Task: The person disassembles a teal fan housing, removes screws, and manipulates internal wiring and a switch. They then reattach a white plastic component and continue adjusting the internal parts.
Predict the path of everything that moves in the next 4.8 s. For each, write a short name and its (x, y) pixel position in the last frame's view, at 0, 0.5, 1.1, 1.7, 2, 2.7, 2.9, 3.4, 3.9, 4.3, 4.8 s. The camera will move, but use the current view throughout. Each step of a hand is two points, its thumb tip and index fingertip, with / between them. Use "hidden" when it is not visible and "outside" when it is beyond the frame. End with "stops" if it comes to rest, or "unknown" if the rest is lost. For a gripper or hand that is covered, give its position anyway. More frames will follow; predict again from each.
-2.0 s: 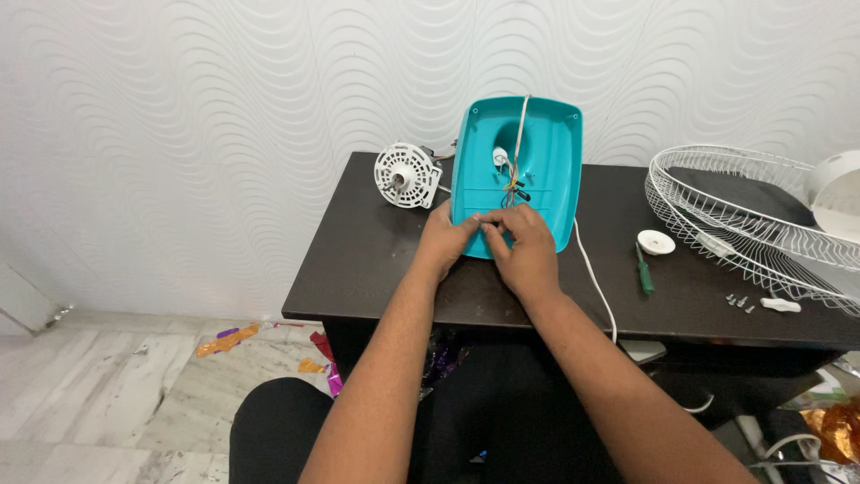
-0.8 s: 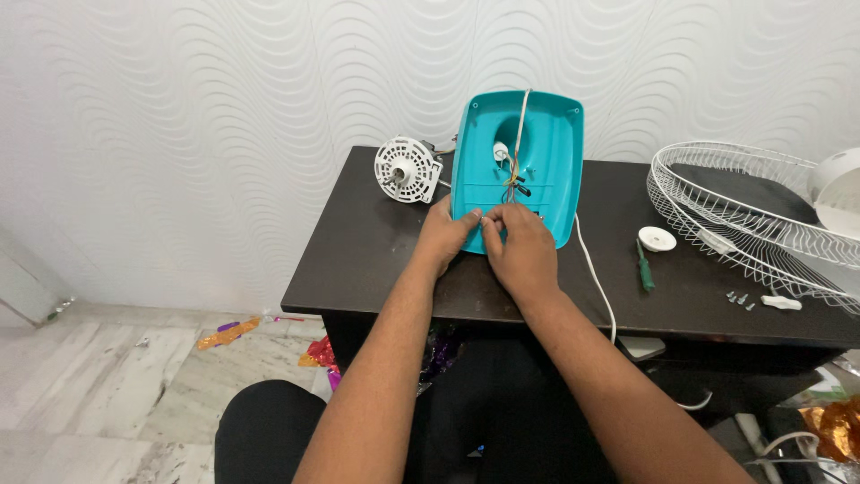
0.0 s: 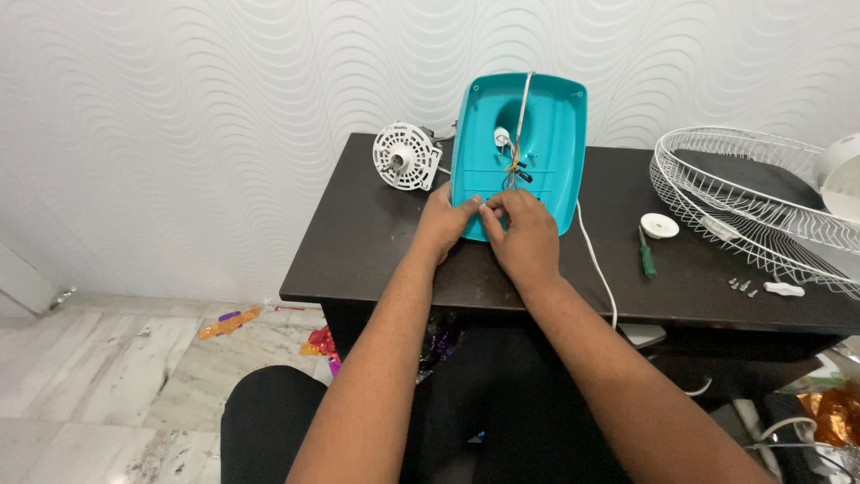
teal fan base housing: (520, 155) (519, 153) (522, 152) (520, 159) (519, 180) (521, 167) (524, 156) (521, 153) stops
left hand: (477, 201)/(476, 191) (478, 197)/(481, 187) (477, 196)/(480, 186) (477, 198)/(476, 187) (474, 195)/(475, 187) (480, 193)/(478, 185) (479, 192)/(477, 185) (479, 176)/(467, 178) (480, 170)/(487, 145) (459, 186)/(460, 153) (459, 184)/(464, 159)
right hand: (482, 212)/(493, 211) (482, 210)/(486, 201) (480, 210)/(485, 198) (482, 209)/(487, 206) (482, 209)/(488, 201) (485, 207)/(494, 199) (483, 205)/(492, 204) (495, 195)/(500, 197) (491, 215)/(490, 202) (485, 217)/(486, 206) (485, 220)/(485, 208)

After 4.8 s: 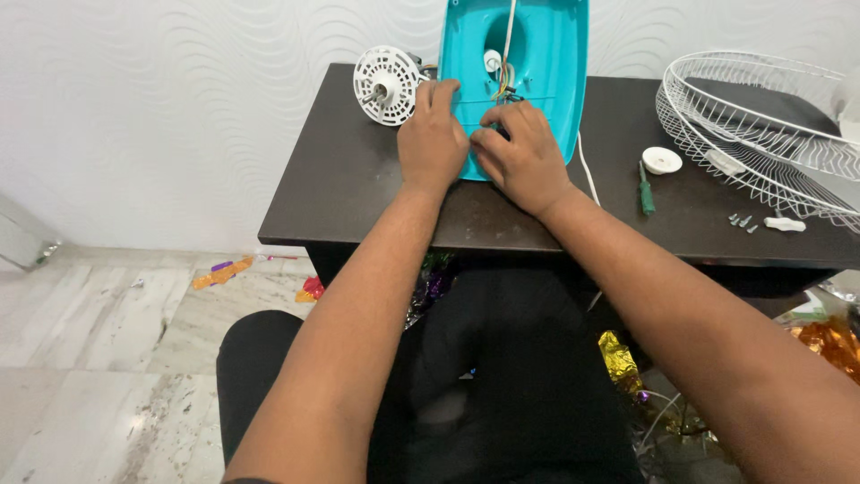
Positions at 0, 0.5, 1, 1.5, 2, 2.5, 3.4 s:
teal fan base housing: (513, 78) (514, 79) (515, 82) (516, 79) (515, 85) (521, 101) (519, 78)
left hand: (449, 115)/(454, 85) (449, 113)/(455, 104) (451, 116)/(456, 110) (450, 114)/(454, 105) (451, 114)/(454, 105) (451, 114)/(455, 97) (449, 113)/(461, 87)

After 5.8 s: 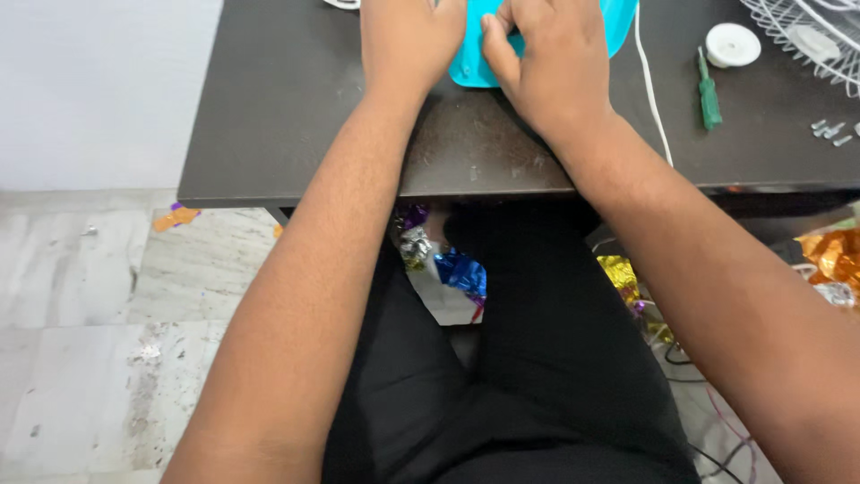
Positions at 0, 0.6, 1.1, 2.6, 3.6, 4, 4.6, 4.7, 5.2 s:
teal fan base housing: (537, 11) outside outside outside outside outside outside stops
green-handled screwdriver: (708, 93) (708, 93) (708, 93) (656, 33) (658, 38) (655, 51) (649, 51) (650, 48) (638, 59)
left hand: outside (458, 14)/(456, 1) (468, 24)/outside (494, 3)/outside (488, 23)/outside (490, 26)/outside (492, 12)/outside stops
right hand: (497, 31)/(509, 33) (487, 28)/(502, 15) (491, 27)/(505, 14) (651, 26)/(664, 25) (650, 30)/(656, 20) (645, 44)/(653, 30) (639, 46)/(653, 34) (639, 48)/(650, 36) (630, 56)/(643, 47)

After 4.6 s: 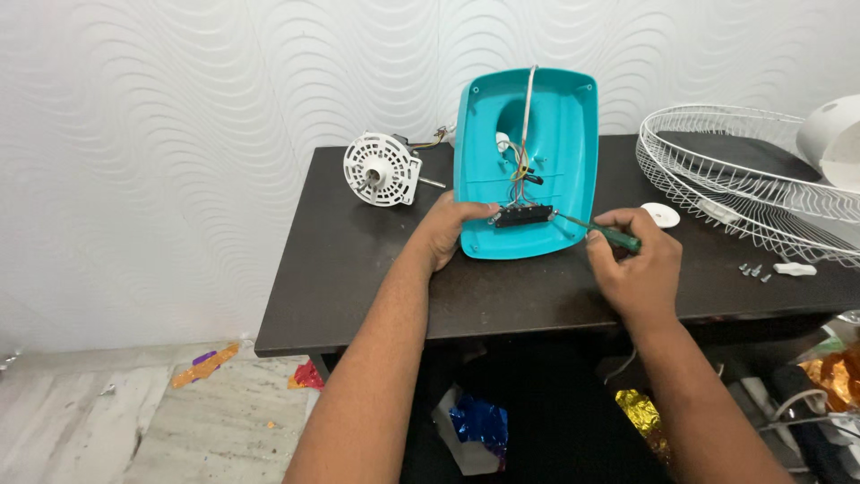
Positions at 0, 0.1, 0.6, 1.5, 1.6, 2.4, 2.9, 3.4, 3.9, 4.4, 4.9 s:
green-handled screwdriver: (602, 231) (602, 230) (597, 235) (599, 234) (598, 234) (585, 234) (573, 219) (575, 218) stops
left hand: (492, 206)/(499, 192) (492, 206)/(500, 192) (492, 207)/(500, 195) (485, 219)/(496, 201) (481, 220)/(493, 201) (486, 188)/(502, 192) (475, 175)/(495, 184) (485, 219)/(498, 209) (479, 217)/(489, 210) (478, 220)/(494, 207) (480, 225)/(497, 206)
right hand: (595, 229)/(602, 222) (595, 230)/(601, 223) (590, 234)/(598, 228) (593, 234)/(601, 226) (592, 234)/(600, 226) (582, 241)/(587, 228) (568, 224)/(588, 231) (584, 231)/(584, 219) (581, 220)/(583, 221) (577, 229)/(586, 221) (579, 217)/(577, 235)

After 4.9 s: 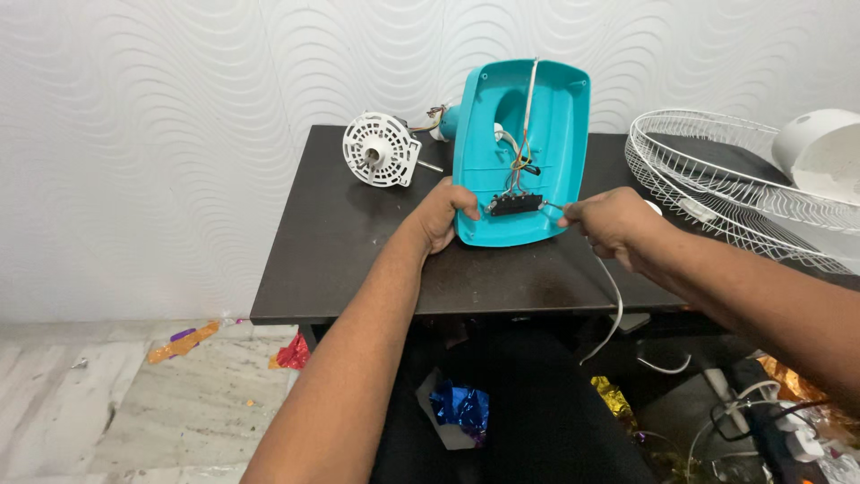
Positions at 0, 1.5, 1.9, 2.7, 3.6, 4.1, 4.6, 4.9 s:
green-handled screwdriver: (568, 211) (526, 228) (514, 239) (524, 223) (514, 209) (511, 214) (506, 209) (501, 212)
left hand: (473, 209)/(489, 192) (480, 178)/(492, 178) (480, 178)/(494, 180) (484, 180)/(494, 177) (482, 175)/(494, 178) stops
right hand: (568, 207)/(565, 225) (514, 229)/(515, 217) (504, 241)/(498, 228) (514, 223)/(519, 215) (504, 209)/(529, 204) (505, 219)/(522, 214) (496, 215)/(522, 215) (495, 225)/(508, 204)

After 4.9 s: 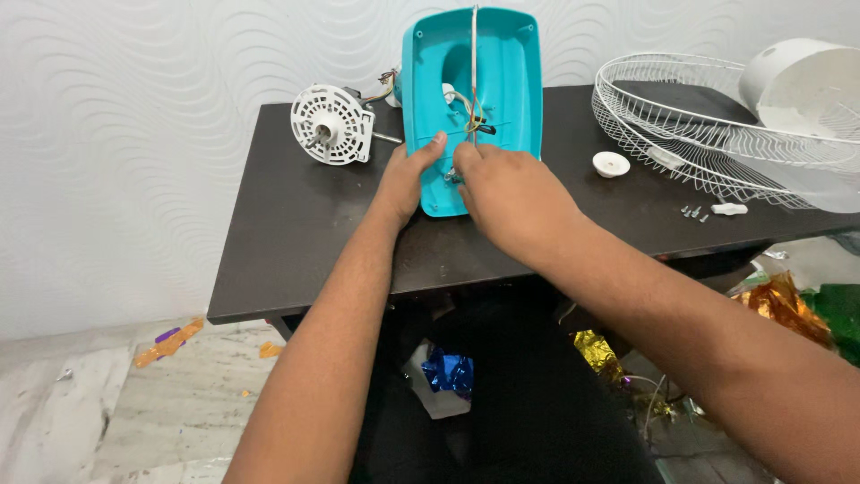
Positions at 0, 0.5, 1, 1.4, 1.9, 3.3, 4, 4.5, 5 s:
green-handled screwdriver: (464, 177) (466, 174) (465, 182) (472, 177) (470, 174) hidden (574, 179) stops
left hand: (439, 136)/(452, 142) (437, 129)/(449, 138) (438, 138)/(446, 143) (434, 135)/(447, 143) (437, 137)/(447, 149) (443, 133)/(437, 140) (410, 120)/(418, 154) (398, 112)/(413, 143) (395, 115)/(410, 146)
right hand: (459, 192)/(470, 168) (466, 189)/(472, 188) (480, 204)/(483, 199) (480, 195)/(481, 191) (476, 189)/(485, 194) (568, 184)/(562, 152) (572, 195)/(565, 184) (577, 195)/(568, 187) (580, 193)/(572, 186)

